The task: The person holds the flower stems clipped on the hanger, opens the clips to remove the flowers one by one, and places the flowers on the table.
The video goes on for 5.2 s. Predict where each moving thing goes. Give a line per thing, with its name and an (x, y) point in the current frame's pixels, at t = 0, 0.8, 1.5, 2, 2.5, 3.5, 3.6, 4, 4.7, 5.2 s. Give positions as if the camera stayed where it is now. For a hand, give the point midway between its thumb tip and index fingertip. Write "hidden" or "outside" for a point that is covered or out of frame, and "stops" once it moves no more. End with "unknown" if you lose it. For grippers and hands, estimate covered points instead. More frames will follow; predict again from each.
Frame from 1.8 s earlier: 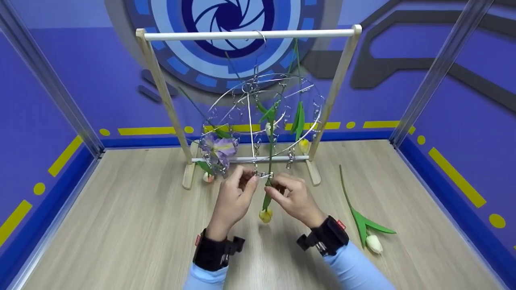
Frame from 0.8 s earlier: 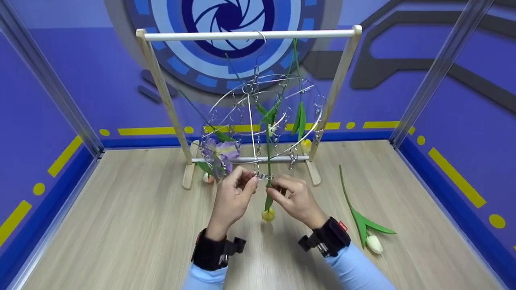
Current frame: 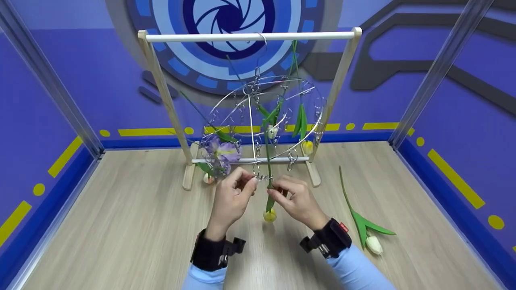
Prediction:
yellow tulip: (270, 190) (273, 189) (276, 190) (280, 191) (289, 193) (314, 186) (317, 186) (327, 183) (339, 181) (343, 185)
left hand: (260, 183) (259, 184) (259, 182) (257, 176) (265, 181) (273, 189) (274, 189) (276, 189) (281, 190) (285, 192)
right hand: (273, 193) (276, 193) (278, 194) (282, 198) (291, 200) (316, 193) (318, 192) (328, 189) (339, 185) (342, 188)

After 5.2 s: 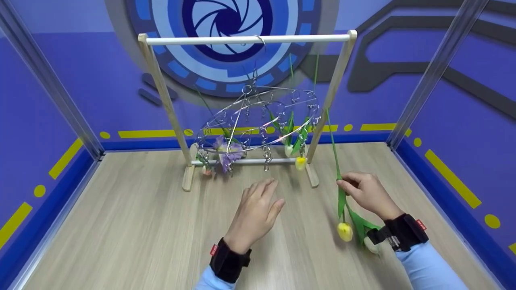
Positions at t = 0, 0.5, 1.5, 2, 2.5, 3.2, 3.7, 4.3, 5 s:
yellow tulip: (340, 185) (341, 189) (339, 196) (339, 199) (336, 206) (334, 209) (334, 208) (336, 217) (336, 217)
left hand: (284, 193) (287, 197) (289, 199) (290, 200) (291, 202) (295, 207) (295, 207) (293, 204) (284, 197)
right hand: (340, 188) (341, 192) (341, 198) (340, 200) (337, 204) (335, 207) (336, 206) (336, 201) (320, 197)

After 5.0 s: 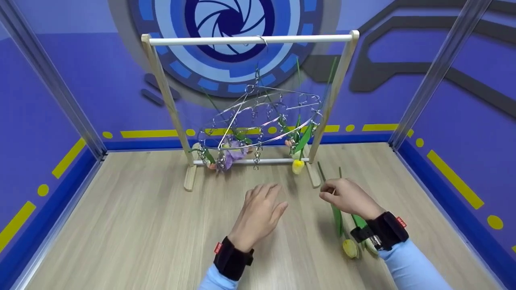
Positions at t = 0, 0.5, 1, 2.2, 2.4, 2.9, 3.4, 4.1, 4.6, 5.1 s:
pale pink tulip: (208, 155) (208, 155) (208, 155) (208, 155) (208, 155) (208, 155) (210, 160) (223, 174) (233, 185) (250, 192)
round metal clip hanger: (260, 122) (260, 122) (260, 122) (260, 122) (260, 122) (260, 122) (263, 121) (267, 121) stops
left hand: (286, 197) (275, 188) (267, 184) (199, 164) (198, 160) (210, 156) (219, 165) (234, 173) (250, 180) (256, 184)
right hand: (321, 197) (315, 197) (307, 194) (299, 193) (297, 194) (290, 198) (287, 199) (282, 197) (270, 197) (256, 192)

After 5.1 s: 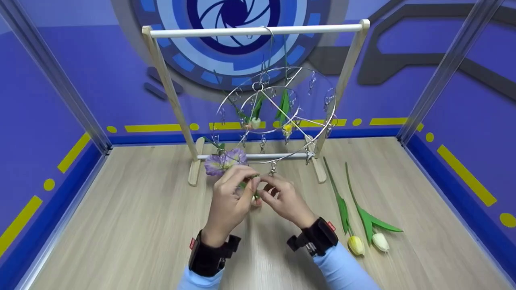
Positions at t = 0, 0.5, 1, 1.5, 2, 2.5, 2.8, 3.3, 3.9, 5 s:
pale pink tulip: (255, 188) (260, 184) (265, 184) (271, 186) (276, 188) (278, 189) (280, 190) (282, 190) (283, 191) (285, 193)
left hand: (261, 181) (262, 178) (250, 175) (254, 179) (259, 181) (270, 180) (270, 179) (274, 181) (277, 183) (275, 185)
right hand: (260, 188) (260, 190) (267, 190) (272, 193) (276, 195) (279, 198) (281, 198) (283, 198) (283, 203) (287, 200)

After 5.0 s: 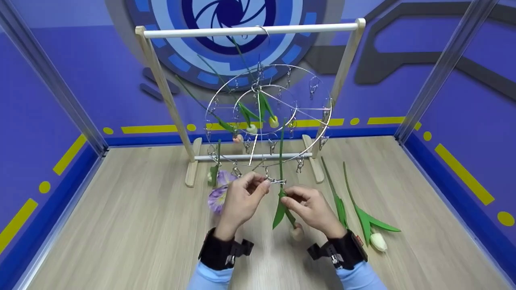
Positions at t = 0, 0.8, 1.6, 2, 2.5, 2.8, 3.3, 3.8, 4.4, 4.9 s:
pale pink tulip: (282, 193) (284, 193) (287, 192) (290, 192) (293, 192) (295, 191) (297, 191) (309, 191) (320, 189) (324, 188)
left hand: (272, 186) (272, 187) (270, 186) (267, 183) (262, 182) (256, 181) (247, 177) (242, 175) (256, 182) (257, 184)
right hand: (284, 201) (287, 200) (290, 199) (292, 199) (295, 198) (297, 198) (300, 199) (309, 197) (322, 195) (324, 196)

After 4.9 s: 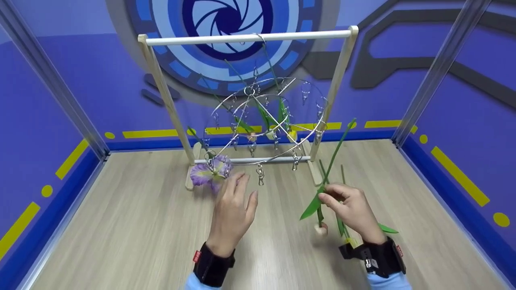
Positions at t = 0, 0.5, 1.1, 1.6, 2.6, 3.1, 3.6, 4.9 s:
pale pink tulip: (321, 190) (321, 190) (320, 191) (318, 191) (311, 196) (309, 202) (307, 207) (307, 210)
left hand: (256, 186) (255, 186) (260, 188) (264, 190) (268, 194) stops
right hand: (321, 197) (321, 198) (320, 199) (319, 198) (314, 201) (312, 205) (311, 210) (312, 212)

